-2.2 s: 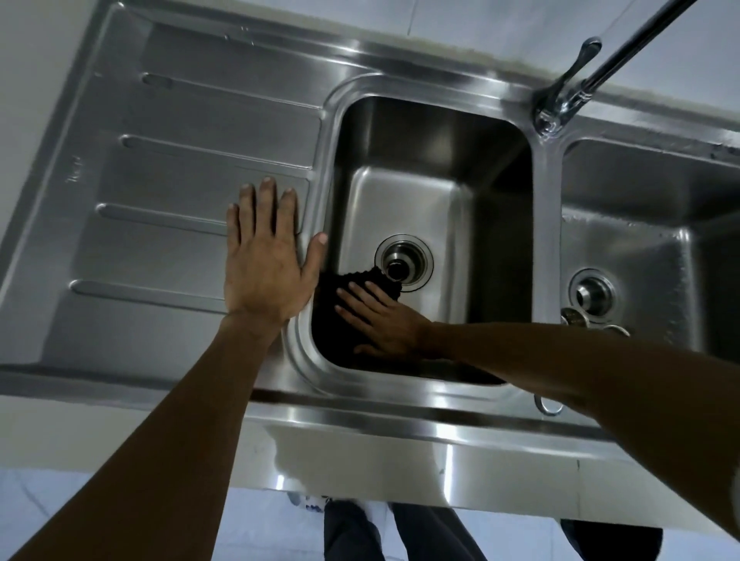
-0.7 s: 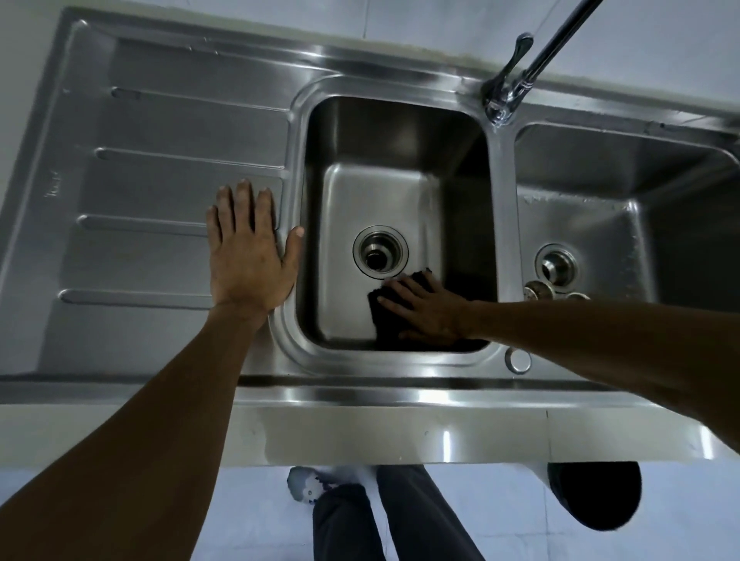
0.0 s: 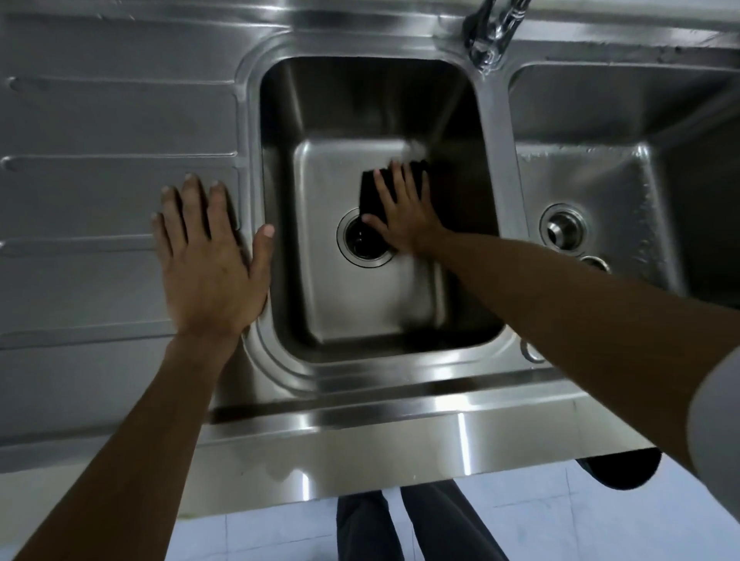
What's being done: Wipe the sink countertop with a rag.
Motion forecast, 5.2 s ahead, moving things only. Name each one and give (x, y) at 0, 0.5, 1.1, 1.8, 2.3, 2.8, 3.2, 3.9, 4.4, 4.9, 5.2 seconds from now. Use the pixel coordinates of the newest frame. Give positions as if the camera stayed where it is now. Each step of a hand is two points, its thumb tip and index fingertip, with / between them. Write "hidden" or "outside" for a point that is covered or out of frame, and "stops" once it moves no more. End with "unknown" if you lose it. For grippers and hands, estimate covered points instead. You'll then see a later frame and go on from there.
black rag: (391, 199) (322, 178) (319, 193) (311, 256) (414, 290) (571, 255) (547, 203) (498, 168) (584, 164) (527, 168) (506, 169)
left hand: (265, 223)/(208, 183) (266, 223)/(210, 182) (267, 223)/(211, 182) (265, 224)/(213, 185) (333, 270)/(292, 235) (558, 247)/(520, 218) (568, 223)/(524, 179) (564, 220)/(525, 175) (570, 185)/(528, 137) (558, 179)/(526, 132) (555, 181)/(523, 134)
right hand: (365, 216)/(381, 174) (310, 200)/(315, 163) (294, 222)/(302, 187) (319, 266)/(313, 240) (409, 281)/(408, 252) (583, 253)/(572, 236) (552, 200)/(547, 190) (477, 195)/(476, 161) (567, 184)/(570, 152) (508, 195)/(507, 160) (502, 199)/(494, 166)

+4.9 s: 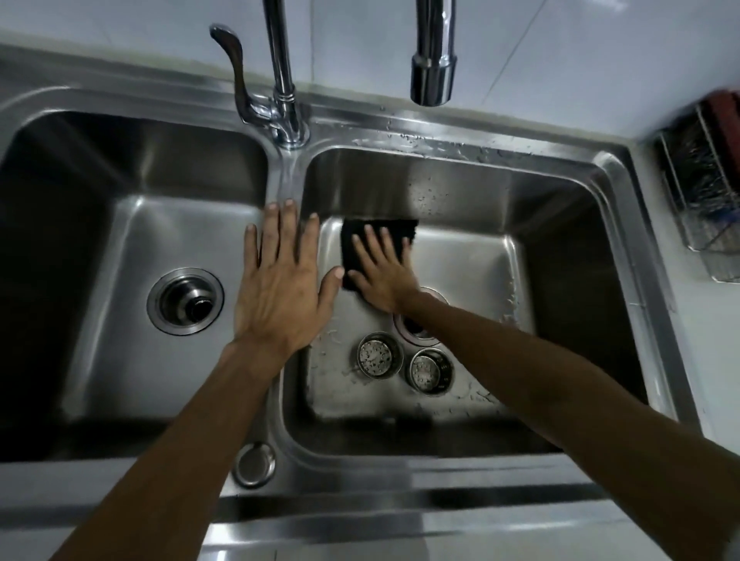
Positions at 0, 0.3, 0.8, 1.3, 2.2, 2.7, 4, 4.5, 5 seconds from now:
black rag: (376, 248) (355, 246) (503, 308) (499, 363) (507, 257) (558, 156) (506, 156) (360, 160) (434, 248)
left hand: (337, 263)/(306, 211) (337, 264)/(305, 212) (336, 261)/(306, 209) (340, 265)/(304, 214) (335, 263)/(305, 219) (340, 265)/(304, 217) (323, 257)/(286, 206) stops
right hand: (353, 273)/(358, 237) (348, 276)/(347, 241) (479, 329)/(492, 294) (483, 394)/(485, 347) (526, 289)/(515, 249) (555, 201)/(558, 146) (484, 199)/(490, 144) (388, 203)/(349, 160) (429, 268)/(433, 239)

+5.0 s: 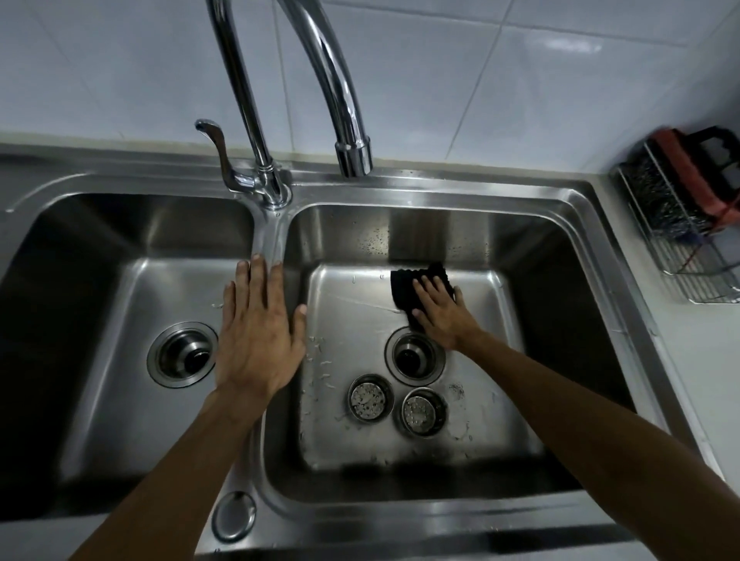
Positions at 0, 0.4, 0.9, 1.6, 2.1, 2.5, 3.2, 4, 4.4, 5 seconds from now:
black rag: (419, 288) (394, 296) (377, 289) (473, 357) (479, 401) (480, 408) (481, 414) (485, 431) stops
round metal drain strainer basket: (422, 412) (422, 412) (422, 412) (422, 412) (422, 412) (422, 412) (422, 412) (422, 412) (422, 412) (446, 400)
right hand: (415, 308)/(417, 280) (372, 309)/(381, 278) (361, 314)/(363, 282) (456, 384)/(460, 346) (449, 439)/(463, 379) (479, 412)/(468, 367) (489, 387)/(483, 377) (511, 430)/(495, 421) (458, 444)/(437, 378) (459, 434)/(435, 377)

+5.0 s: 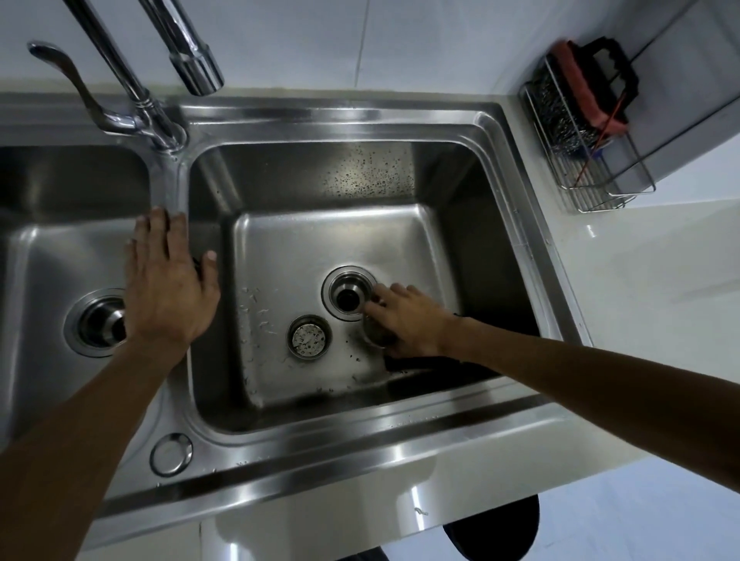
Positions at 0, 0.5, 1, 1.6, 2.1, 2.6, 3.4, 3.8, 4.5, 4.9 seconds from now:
round metal drain strainer basket: (379, 327) (414, 345) (412, 341) (412, 342) outside (109, 389) (118, 392) stops
round metal drain strainer basket: (309, 337) (309, 337) (309, 337) (309, 337) (309, 337) (309, 337) (309, 337) (310, 340) (409, 329) (408, 344)
left hand: (209, 251)/(172, 214) (209, 252)/(172, 214) (211, 253)/(175, 219) (53, 461)/outside outside outside outside outside (159, 420)/(92, 371) (155, 419)/(87, 376)
right hand: (391, 354)/(366, 308) (430, 344)/(398, 333) (425, 341)/(398, 324) (420, 356)/(388, 320) outside (121, 391)/(85, 369) (82, 360)/(42, 337) (305, 381)/(282, 320) (419, 358)/(395, 314) (424, 347)/(398, 324)

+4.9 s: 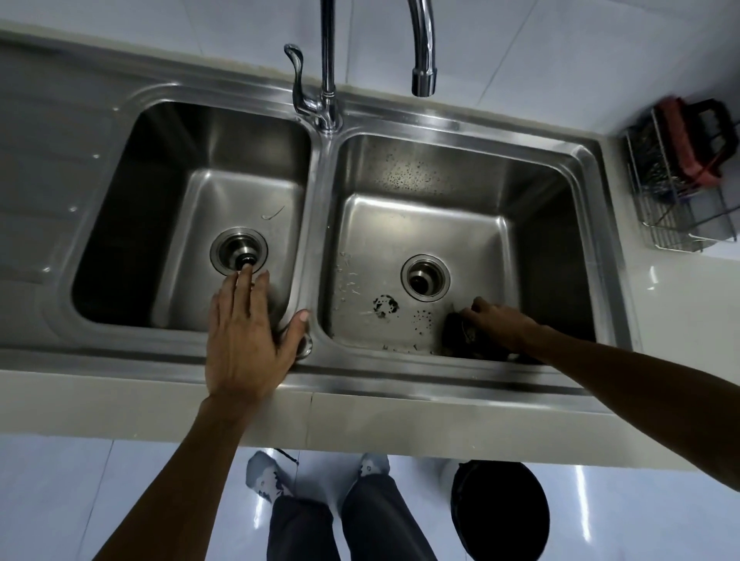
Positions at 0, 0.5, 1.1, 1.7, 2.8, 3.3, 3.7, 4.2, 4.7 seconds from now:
round metal drain strainer basket: (466, 333) (465, 331) (298, 220) (191, 266) (197, 286) stops
left hand: (303, 311)/(261, 273) (294, 308)/(248, 273) (227, 311)/(170, 283) (218, 306)/(141, 294) (228, 311)/(169, 286) (363, 291)/(320, 250) (376, 279)/(332, 238) (378, 257)/(336, 221) (380, 257)/(336, 221)
right hand: (485, 333)/(464, 310) (483, 335)/(463, 312) (295, 261)/(264, 176) (200, 285)/(164, 248) (209, 275)/(175, 238) (469, 293)/(457, 286) unknown

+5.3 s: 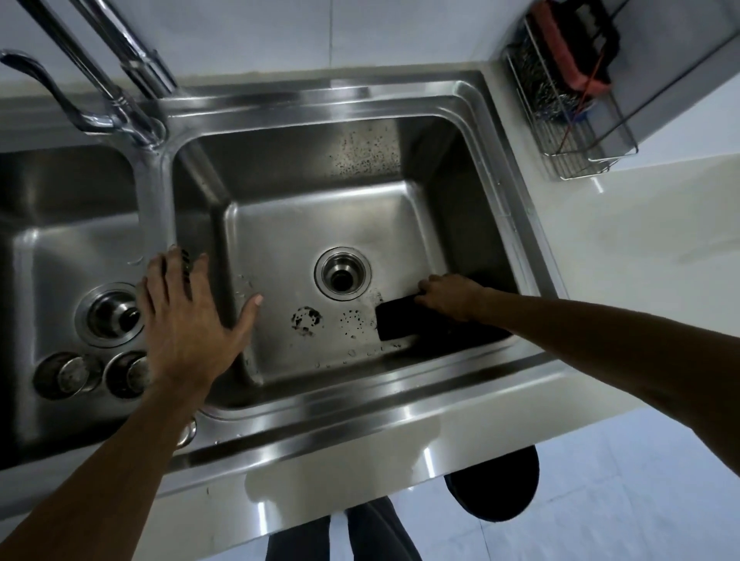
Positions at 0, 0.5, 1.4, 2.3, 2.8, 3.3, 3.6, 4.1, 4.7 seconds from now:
black rag: (412, 317) (410, 318) (400, 295) (294, 307) (276, 312) (312, 322) (281, 329) (329, 323) (304, 327)
left hand: (258, 295)/(196, 259) (259, 295)/(198, 257) (256, 295)/(197, 259) (241, 284)/(192, 253) (213, 269)/(176, 234) (203, 268)/(164, 232) stops
right hand: (439, 305)/(417, 295) (430, 302)/(412, 293) (396, 309)/(383, 278) (276, 331)/(274, 287) (263, 333)/(256, 290) (308, 342)/(280, 310) (268, 354)/(250, 319) (331, 337)/(302, 338) (292, 355)/(273, 317)

